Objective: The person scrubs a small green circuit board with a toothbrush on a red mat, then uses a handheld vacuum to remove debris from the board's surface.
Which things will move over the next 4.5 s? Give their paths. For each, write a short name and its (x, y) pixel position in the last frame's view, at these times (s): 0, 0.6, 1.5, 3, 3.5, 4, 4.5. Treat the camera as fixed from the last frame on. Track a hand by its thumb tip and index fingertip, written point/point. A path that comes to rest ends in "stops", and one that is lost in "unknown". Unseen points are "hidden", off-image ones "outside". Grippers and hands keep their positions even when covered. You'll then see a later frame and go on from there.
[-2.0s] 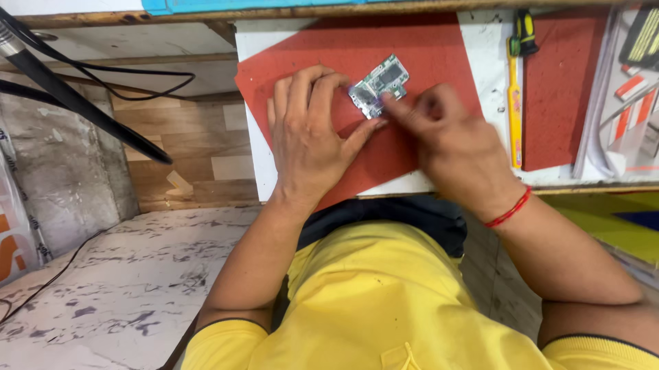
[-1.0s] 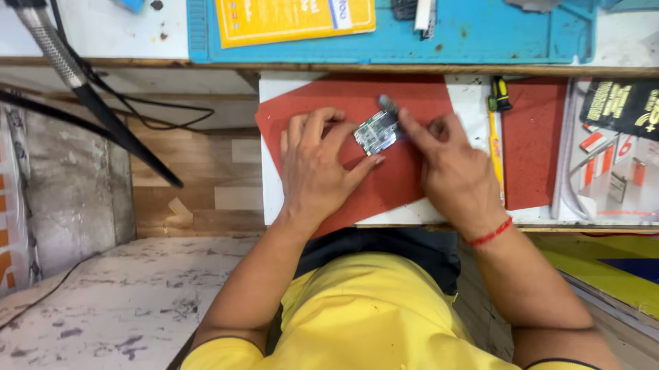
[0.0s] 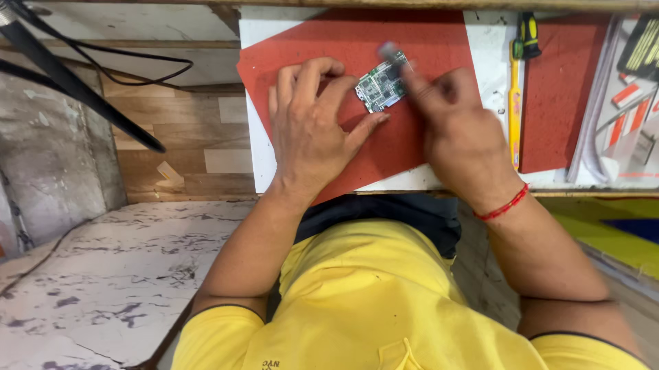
purple toothbrush: (397, 63) (401, 65) (382, 92) (407, 59) (409, 48) (379, 86) (377, 85)
small green circuit board: (383, 84) (384, 80) (384, 75) (383, 76) (384, 77) (386, 74) (386, 70)
left hand: (382, 120)/(355, 83) (380, 118)/(353, 82) (374, 115)/(350, 62) (379, 110)/(351, 73) (378, 113)/(351, 77) (374, 112)/(353, 72) (372, 109)/(351, 76)
right hand: (440, 118)/(406, 70) (448, 112)/(411, 69) (437, 135)/(393, 95) (447, 109)/(420, 64) (439, 101)/(416, 48) (426, 132)/(386, 88) (424, 133)/(384, 89)

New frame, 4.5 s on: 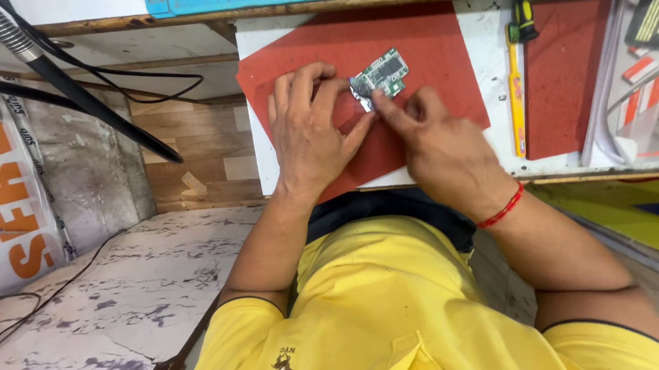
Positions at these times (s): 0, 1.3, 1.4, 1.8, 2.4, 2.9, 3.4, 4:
purple toothbrush: (372, 92) (377, 71) (370, 103) (394, 112) (405, 77) (387, 90) (388, 52) (376, 55)
small green circuit board: (379, 78) (377, 84) (378, 77) (375, 82) (365, 74) (368, 86) (368, 85) (366, 80)
left hand: (368, 116)/(346, 85) (374, 116)/(344, 75) (370, 114)/(342, 72) (376, 118)/(343, 74) (364, 108)/(338, 48) (366, 120)/(330, 49) (369, 118)/(340, 61) (363, 113)/(340, 69)
right hand: (421, 136)/(379, 96) (426, 113)/(387, 74) (431, 140)/(381, 105) (437, 149)/(400, 107) (446, 125)/(411, 80) (427, 120)/(391, 89) (428, 94)/(395, 52) (425, 94)/(386, 63)

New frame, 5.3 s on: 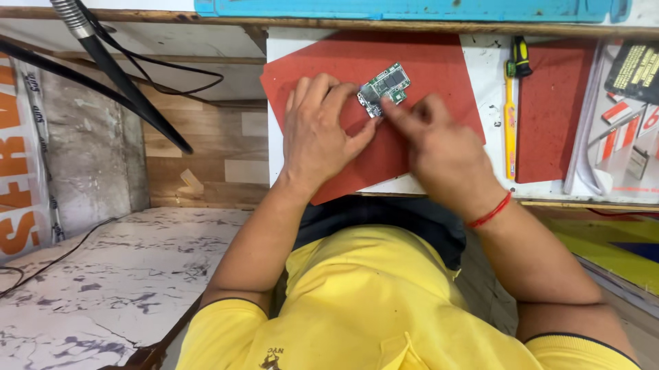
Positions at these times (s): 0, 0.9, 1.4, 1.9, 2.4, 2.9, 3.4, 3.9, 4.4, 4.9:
purple toothbrush: (378, 100) (371, 105) (379, 110) (371, 100) (392, 74) (399, 67) (398, 64) (389, 84) (377, 96) (374, 97)
right hand: (420, 139)/(386, 103) (413, 143)/(377, 111) (416, 147)/(383, 112) (419, 140)/(382, 106) (432, 118)/(403, 79) (428, 110)/(404, 67) (434, 114)/(405, 65) (432, 113)/(395, 86) (426, 125)/(384, 98) (426, 124)/(383, 101)

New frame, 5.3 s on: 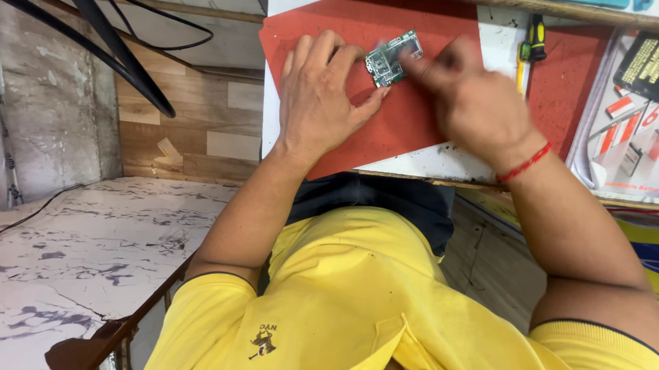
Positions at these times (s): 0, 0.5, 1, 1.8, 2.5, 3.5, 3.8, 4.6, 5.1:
purple toothbrush: (393, 54) (386, 63) (385, 74) (411, 44) (404, 39) (405, 34) (396, 53) (392, 60) (376, 75)
left hand: (381, 93)/(362, 60) (379, 92)/(361, 50) (381, 88)/(357, 35) (381, 92)/(364, 52) (384, 89)/(362, 51) (386, 87)/(368, 50) (378, 81)/(364, 46) (380, 88)/(364, 50) (377, 90)/(362, 52)
right hand: (441, 85)/(402, 55) (432, 99)/(395, 66) (425, 108)/(391, 76) (434, 86)/(416, 44) (439, 82)/(416, 45) (436, 83)/(415, 32) (432, 97)/(402, 63) (444, 88)/(401, 63) (430, 93)/(389, 74)

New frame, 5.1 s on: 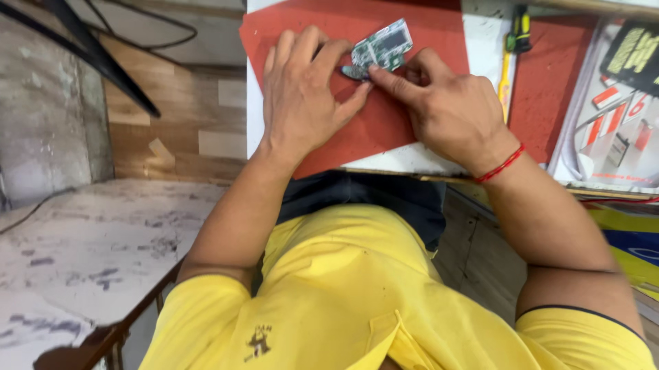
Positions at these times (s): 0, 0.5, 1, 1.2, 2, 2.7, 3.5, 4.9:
purple toothbrush: (362, 73) (393, 33) (403, 29) (408, 22) (363, 65) (382, 43) (374, 72) (375, 51)
right hand: (417, 90)/(375, 71) (434, 67)/(406, 34) (449, 67)/(416, 30) (453, 65)/(422, 26) (410, 90)/(374, 62) (420, 88)/(389, 47) (419, 118)/(384, 76) (417, 86)/(380, 51)

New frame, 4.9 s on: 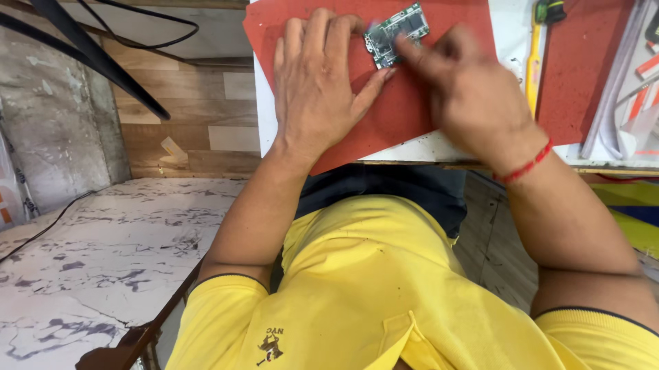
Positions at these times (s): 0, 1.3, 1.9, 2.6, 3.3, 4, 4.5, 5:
purple toothbrush: (388, 39) (379, 43) (394, 49) (400, 36) (407, 22) (396, 37) (402, 65) (400, 36)
small green circuit board: (395, 35) (398, 43) (387, 39) (389, 47) (387, 39) (389, 40) (397, 36) hidden
left hand: (387, 72)/(358, 26) (386, 77)/(359, 21) (379, 71)/(356, 18) (382, 71)/(349, 27) (382, 70)/(354, 31) (382, 69)/(353, 28) (386, 68)/(346, 1) unknown
right hand: (436, 73)/(394, 39) (424, 81)/(391, 43) (436, 87)/(398, 47) (450, 60)/(427, 29) (438, 64)/(417, 31) (443, 85)/(403, 47) (442, 90)/(404, 47) (427, 81)/(410, 44)

